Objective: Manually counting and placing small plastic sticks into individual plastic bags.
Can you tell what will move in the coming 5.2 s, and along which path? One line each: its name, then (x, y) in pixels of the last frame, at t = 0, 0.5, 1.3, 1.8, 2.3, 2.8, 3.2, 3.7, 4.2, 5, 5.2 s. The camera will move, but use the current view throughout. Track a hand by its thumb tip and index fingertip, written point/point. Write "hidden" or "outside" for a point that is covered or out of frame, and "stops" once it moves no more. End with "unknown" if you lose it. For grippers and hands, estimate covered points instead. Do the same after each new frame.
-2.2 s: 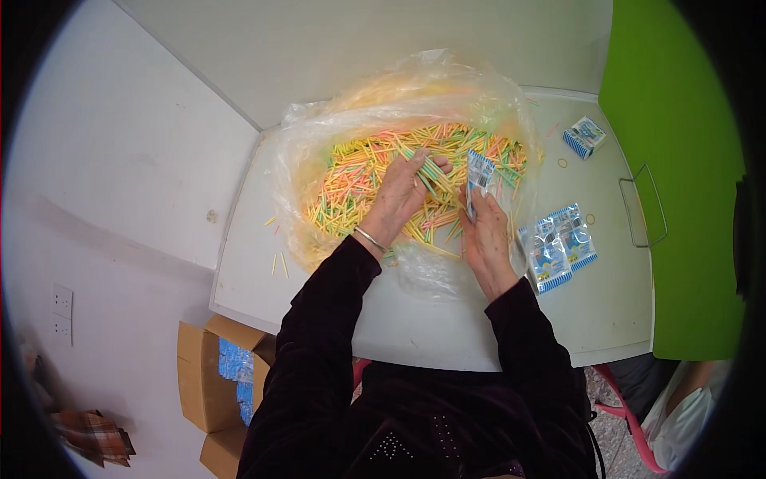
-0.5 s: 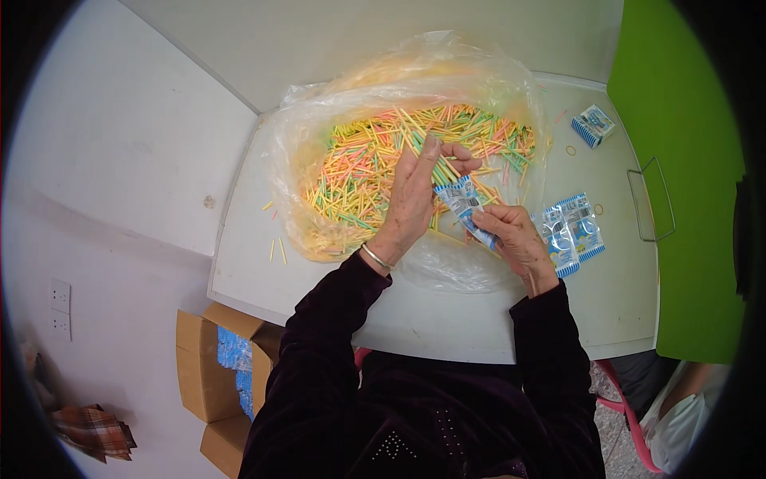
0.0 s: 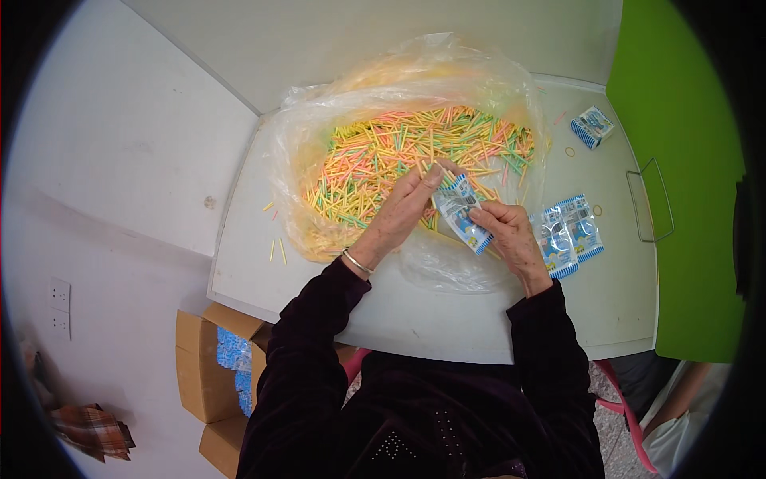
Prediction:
small blue-striped plastic bag: (462, 214) (464, 213) (466, 210) (459, 220) (381, 286) stops
small blue-striped plastic bag: (557, 242) (557, 242) (557, 242) (557, 242) (552, 246) (556, 219) (485, 232) (468, 245) (489, 227) stops
bunch of colored plastic sticks: (440, 182) (460, 209) (460, 211) (452, 220) (372, 287) hidden hidden hidden (368, 287) stops
left hand: (434, 165)/(459, 172) (452, 177)/(464, 168) (468, 200)/(471, 161) (448, 206)/(455, 173) (393, 262)/(399, 236) (511, 215)/(510, 185) (482, 216)/(484, 215) (462, 223)/(461, 219) (428, 181)/(425, 162) (426, 180)/(431, 163) (421, 180)/(427, 158)
right hand: (473, 213)/(464, 214) (475, 207)/(464, 204) (463, 220)/(455, 214) (457, 227)/(448, 221) (559, 243)/(572, 237) (570, 226)/(571, 227) (488, 225)/(489, 227) (474, 234)/(478, 237) (500, 219)/(512, 237) stops

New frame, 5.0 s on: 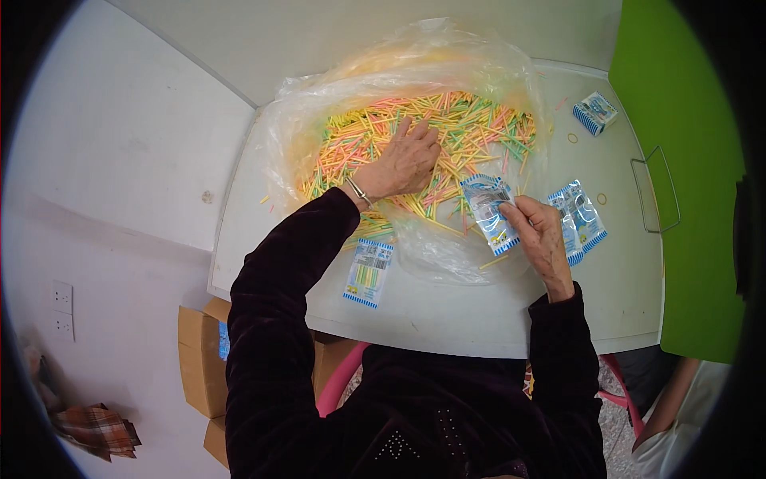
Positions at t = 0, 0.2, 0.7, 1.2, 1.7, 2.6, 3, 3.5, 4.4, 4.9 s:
small blue-striped plastic bag: (491, 214) (492, 213) (500, 208) (499, 207) (502, 203) (475, 139) (478, 140) (477, 143) (502, 173) (470, 203)
bunch of colored plastic sticks: hidden hidden hidden hidden hidden (439, 162) (437, 161) (434, 155) (441, 176) (415, 147)
left hand: (426, 168)/(431, 150) (421, 168)/(426, 145) (402, 169)/(419, 142) (416, 162)/(422, 143) (427, 160)/(426, 149) (434, 135)/(444, 138) (452, 150)/(448, 141) (441, 137)/(444, 135) (442, 152)/(448, 152) (406, 117)/(433, 127)
right hand: (505, 207)/(521, 227) (506, 206)/(519, 226) (512, 202)/(523, 224) (512, 201)/(519, 223) (513, 199)/(517, 219) (474, 148)/(461, 142) (476, 150)/(464, 143) (480, 149)/(468, 139) (508, 173)/(497, 172) (480, 197)/(473, 201)

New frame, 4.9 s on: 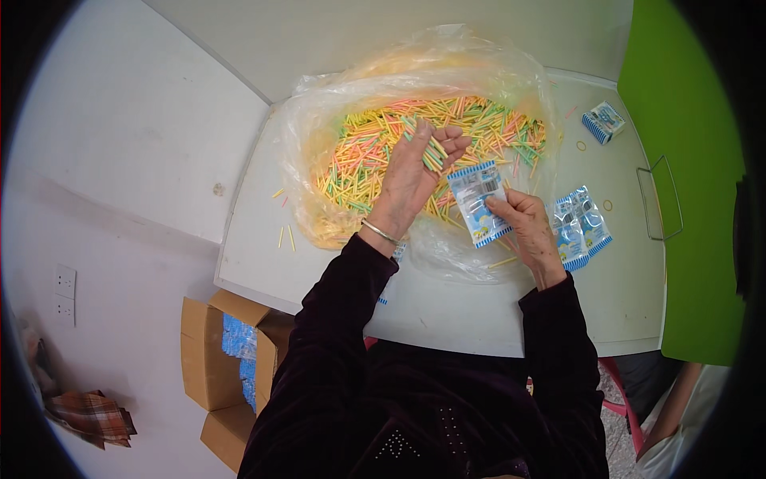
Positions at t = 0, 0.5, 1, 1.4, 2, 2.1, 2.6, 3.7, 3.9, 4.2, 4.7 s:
small blue-striped plastic bag: (481, 204) (478, 216) (478, 216) (478, 221) (477, 212) (479, 211) (479, 206) (470, 231) (466, 235) (388, 263) (387, 269)
bunch of colored plastic sticks: (430, 147) (444, 151) (440, 167) (448, 170) (470, 202) (472, 203) (478, 207) (467, 236) (462, 241) (387, 268) hidden
left hand: (422, 118)/(447, 129) (443, 121)/(474, 145) (439, 143)/(467, 156) (459, 158)/(468, 160) (469, 183)/(470, 162) (463, 174)/(467, 158) (468, 185)/(469, 161) (473, 220)/(475, 198) (464, 223)/(465, 203) (387, 246)/(390, 225) (490, 211)/(488, 188)
right hand: (491, 198)/(483, 202) (485, 211)/(479, 219) (487, 213)/(478, 220) (485, 217)/(474, 222) (486, 207)/(473, 206) (485, 205)/(473, 204) (488, 202)/(474, 193) (462, 236)/(457, 234) (457, 241)/(454, 240) (564, 221)/(576, 212) (575, 226)/(584, 225)

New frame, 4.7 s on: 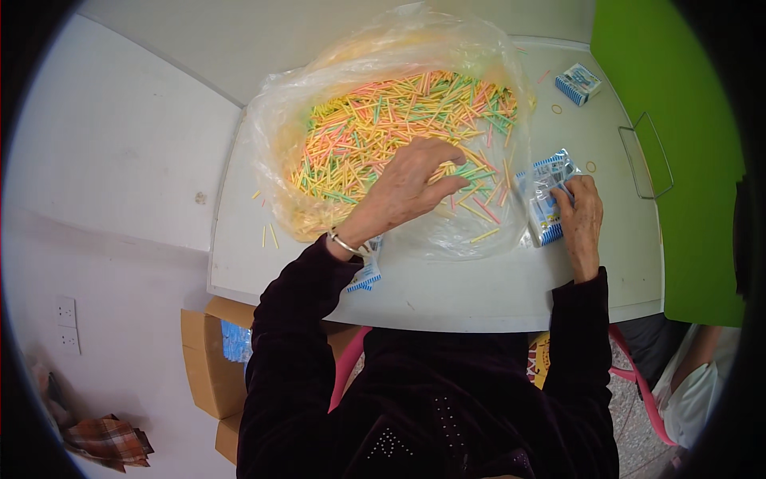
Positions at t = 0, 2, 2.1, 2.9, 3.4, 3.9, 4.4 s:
small blue-striped plastic bag: (545, 204) (496, 235) (494, 243) (492, 260) stops
left hand: (463, 185)/(459, 161) (453, 181)/(447, 161) (457, 188)/(453, 160) (462, 180)/(469, 148) (426, 168)/(444, 151) (431, 177)/(430, 136) (456, 182)/(429, 135)
right hand: (558, 192)/(568, 190) (516, 233)/(517, 220) (514, 240)/(514, 228) (502, 257)/(507, 254) stops

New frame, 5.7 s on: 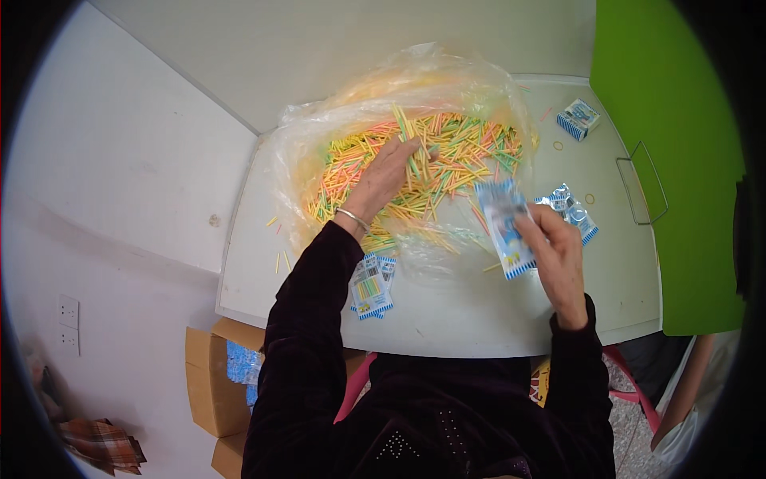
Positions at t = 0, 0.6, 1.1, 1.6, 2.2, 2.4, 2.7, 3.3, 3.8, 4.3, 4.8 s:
small blue-striped plastic bag: (506, 229) (471, 166) (463, 163) (469, 182) (447, 199) (444, 204) (442, 207) (446, 206) (447, 202) (451, 205) (444, 218)
bunch of colored plastic sticks: (413, 146) (443, 172) (414, 153) (405, 150) (396, 155) (394, 150) (402, 160) (410, 171) (431, 171) (451, 205) (444, 224)
left hand: (418, 145)/(422, 149) (452, 157)/(451, 154) (430, 154)/(440, 152) (420, 152)/(423, 153) (391, 135)/(407, 142) (384, 128)/(412, 139) (399, 135)/(429, 150) (415, 158)/(446, 167) (405, 151)/(424, 156) (438, 175)/(447, 166) (451, 204)/(453, 173)
right hand: (516, 231)/(515, 231) (472, 166)/(460, 162) (475, 164)/(469, 158) (478, 181)/(471, 175) (459, 198)/(452, 200) (456, 205)/(449, 212) (456, 208)/(452, 222) (457, 207)/(447, 210) (460, 202)/(450, 200) (456, 204)/(447, 198) (450, 221)/(441, 222)

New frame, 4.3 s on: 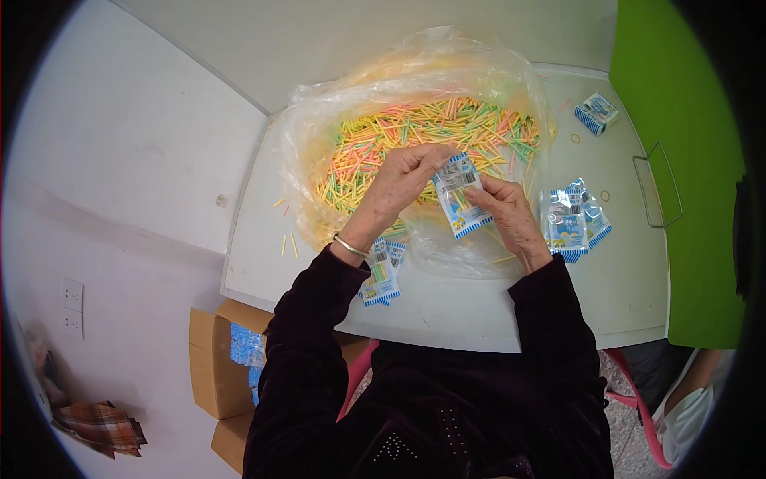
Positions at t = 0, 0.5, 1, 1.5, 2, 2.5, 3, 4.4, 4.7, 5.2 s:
small blue-striped plastic bag: (462, 195) (454, 208) (371, 271) (382, 272) stops
small blue-striped plastic bag: (566, 223) (566, 223) (566, 223) (572, 215) (514, 233) (474, 245) (465, 255) (483, 157) (481, 154) (484, 150)
bunch of colored plastic sticks: (461, 194) (453, 213) (366, 271) hidden hidden hidden (368, 270) hidden hidden hidden
left hand: (449, 162)/(458, 153) (461, 194)/(464, 161) (387, 247)/(391, 228) (485, 205)/(485, 182) (503, 218)/(505, 208) (462, 224)/(461, 219) (435, 153)/(436, 140) (435, 129)/(448, 137) (457, 148)/(461, 144) (468, 150)/(464, 143)
right hand: (466, 193)/(457, 186) (459, 211)/(450, 211) (563, 218)/(583, 212) (590, 212)/(599, 206) (516, 231)/(516, 225) (477, 239)/(486, 247) (470, 250)/(482, 254) (480, 156)/(468, 153) (483, 154)/(473, 146) (482, 151)/(471, 144)

